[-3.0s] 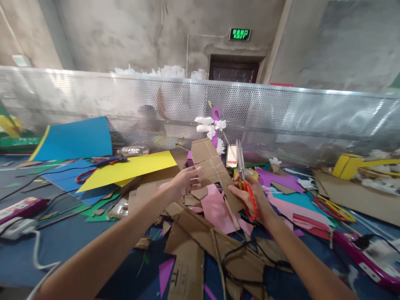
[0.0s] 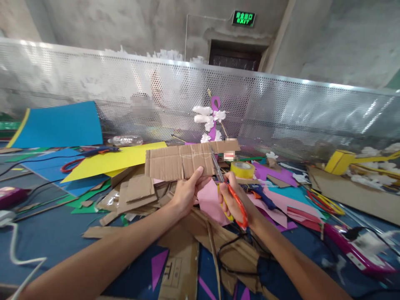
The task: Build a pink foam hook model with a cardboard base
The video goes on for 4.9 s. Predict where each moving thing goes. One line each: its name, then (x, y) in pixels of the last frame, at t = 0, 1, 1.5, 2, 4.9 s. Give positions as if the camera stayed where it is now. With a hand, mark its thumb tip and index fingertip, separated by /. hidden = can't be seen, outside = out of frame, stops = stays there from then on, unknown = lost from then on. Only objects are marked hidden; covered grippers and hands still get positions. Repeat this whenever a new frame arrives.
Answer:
scissors with orange and yellow handles: (227, 192) (235, 201) (233, 201) (232, 201) (224, 204)
left hand: (203, 168)/(204, 175) (187, 171)/(188, 164) (185, 172)/(187, 166) (185, 172)/(186, 169) (197, 168)/(196, 167)
right hand: (215, 187)/(214, 181) (231, 186)/(225, 192) unknown

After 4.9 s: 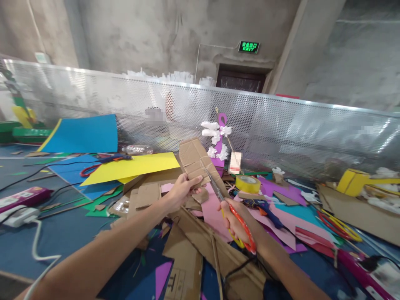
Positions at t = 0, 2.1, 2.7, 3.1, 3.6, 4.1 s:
scissors with orange and yellow handles: (231, 215) (255, 200) (273, 229) stops
brown cardboard piece: (198, 166) (203, 181) (216, 190) (229, 194) (249, 184) (241, 187)
left hand: (205, 179)/(204, 178) (202, 175)/(206, 180) (213, 190)/(212, 183) (210, 186)/(213, 180) (198, 189)/(195, 184) (193, 185)/(195, 182)
right hand: (219, 200)/(218, 212) (238, 192)/(241, 196) (253, 204)/(254, 200) (230, 196)/(228, 190) (250, 184)/(249, 179) (243, 188)/(240, 182)

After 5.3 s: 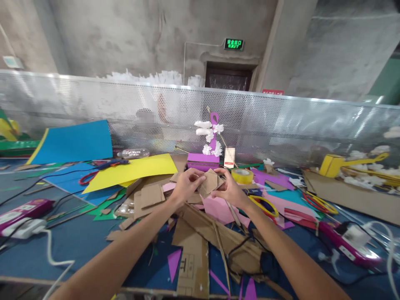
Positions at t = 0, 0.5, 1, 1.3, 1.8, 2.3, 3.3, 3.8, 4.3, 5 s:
scissors with orange and yellow handles: (260, 205) (260, 205) (260, 205) (260, 205) (260, 205) (260, 205) (260, 205) (256, 211) (251, 194) (242, 192)
brown cardboard piece: (211, 184) (212, 188) (211, 181) (211, 181) (212, 183) (212, 183) (203, 177) (194, 176) (193, 176) (196, 173)
small cardboard hexagon: (208, 182) (209, 187) (210, 179) (210, 179) (211, 182) (210, 182) (201, 176) (192, 175) (191, 175) (194, 172)
left hand: (206, 177)/(204, 176) (208, 180)/(209, 179) (210, 184)/(209, 171) (211, 185)/(210, 173) (212, 194)/(215, 172) (213, 194)/(215, 172) (206, 178)/(207, 176) (198, 174)/(195, 173) (197, 173)/(194, 173) (199, 170)/(196, 170)
right hand: (210, 194)/(213, 170) (212, 200)/(209, 176) (215, 185)/(215, 169) (216, 183)/(215, 173) (214, 183)/(214, 174) (214, 183)/(214, 174) (216, 181)/(215, 175) (257, 211)/(248, 199) (248, 196)/(245, 185) (234, 186)/(228, 187)

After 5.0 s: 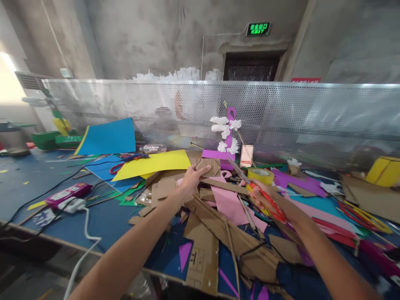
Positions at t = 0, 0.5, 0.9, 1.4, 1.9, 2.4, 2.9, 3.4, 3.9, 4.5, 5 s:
scissors with orange and yellow handles: (258, 193) (253, 200) (253, 204) (250, 202) (245, 201) (247, 187) (245, 192) (251, 185) (249, 185) (249, 191) (247, 196)
brown cardboard piece: (209, 169) (212, 171) (211, 172) (211, 172) (209, 171) (223, 183) (227, 190) (226, 190) (225, 194) (212, 173) (212, 172)
small cardboard hexagon: (207, 168) (209, 170) (209, 172) (208, 171) (207, 170) (221, 182) (226, 189) (224, 189) (224, 193) (211, 173) (211, 172)
left hand: (212, 167)/(210, 166) (215, 169)/(212, 168) (214, 171)/(212, 169) (214, 170)/(212, 169) (212, 169)/(209, 168) (230, 186)/(227, 186) (226, 193)/(235, 181) (227, 187)/(231, 181) (229, 191)/(229, 185) (214, 170)/(213, 162) (213, 169)/(211, 161)
right hand: (249, 186)/(242, 186) (245, 194)/(238, 189) (244, 200)/(233, 198) (232, 193)/(233, 198) (229, 191)/(231, 198) (232, 189)/(238, 181) (232, 193)/(235, 184) (234, 191)/(238, 180) (231, 189)/(238, 180) (237, 187)/(235, 187) (235, 190)/(231, 193)

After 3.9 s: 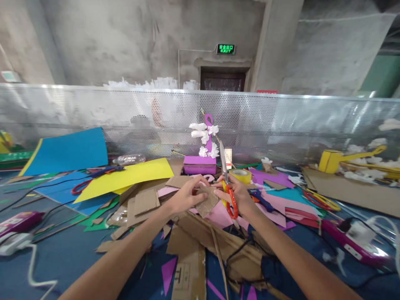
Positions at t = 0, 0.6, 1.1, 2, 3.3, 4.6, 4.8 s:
scissors with orange and yellow handles: (227, 187) (229, 193) (228, 198) (226, 200) (226, 183) (226, 182) (233, 185)
brown cardboard piece: (208, 199) (194, 180) (194, 179) (193, 179) (211, 194) (207, 188) (197, 179)
small cardboard hexagon: (207, 198) (193, 179) (193, 179) (193, 178) (210, 193) (206, 187) (196, 178)
left hand: (211, 196)/(211, 190) (195, 176)/(194, 168) (194, 175)/(193, 168) (193, 174)/(192, 168) (213, 192)/(214, 180) (210, 186)/(209, 177) (198, 177)/(194, 169)
right hand: (213, 193)/(219, 184) (219, 191)/(218, 191) (217, 194)/(214, 198) (210, 192)/(214, 202) (216, 188)/(219, 181) (217, 186)/(219, 181) (223, 182)/(221, 182)

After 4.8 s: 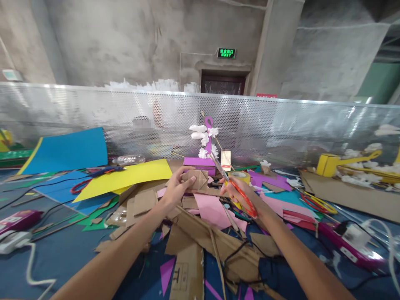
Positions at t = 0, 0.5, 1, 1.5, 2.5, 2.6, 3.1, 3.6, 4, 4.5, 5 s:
scissors with orange and yellow handles: (233, 187) (229, 199) (228, 199) (225, 196) (224, 184) (227, 184) (226, 197) (226, 201) (225, 200) (223, 199) (236, 192)
brown cardboard piece: (197, 180) (194, 178) (193, 178) (196, 180) (207, 194) (203, 187) (194, 178) (194, 178) (194, 178) (195, 181) (195, 181)
small cardboard hexagon: (196, 179) (192, 177) (192, 177) (194, 179) (206, 193) (202, 186) (193, 178) (193, 178) (193, 178) (194, 181) (194, 181)
left hand: (198, 178)/(194, 170) (193, 175)/(189, 168) (193, 175)/(189, 168) (198, 178)/(194, 170) (212, 193)/(206, 193) (206, 185)/(201, 186) (196, 175)/(195, 174) (195, 175)/(194, 176) (195, 175)/(194, 175) (198, 177)/(197, 177) (198, 178)/(196, 178)
right hand: (223, 184)/(221, 184) (220, 194)/(215, 197) (214, 195)/(220, 205) (212, 190)/(217, 201) (214, 190)/(218, 183) (216, 185)/(219, 182) (217, 193)/(213, 198) (211, 195)/(212, 199) (210, 192)/(212, 201) (210, 193)/(211, 201) (226, 188)/(229, 190)

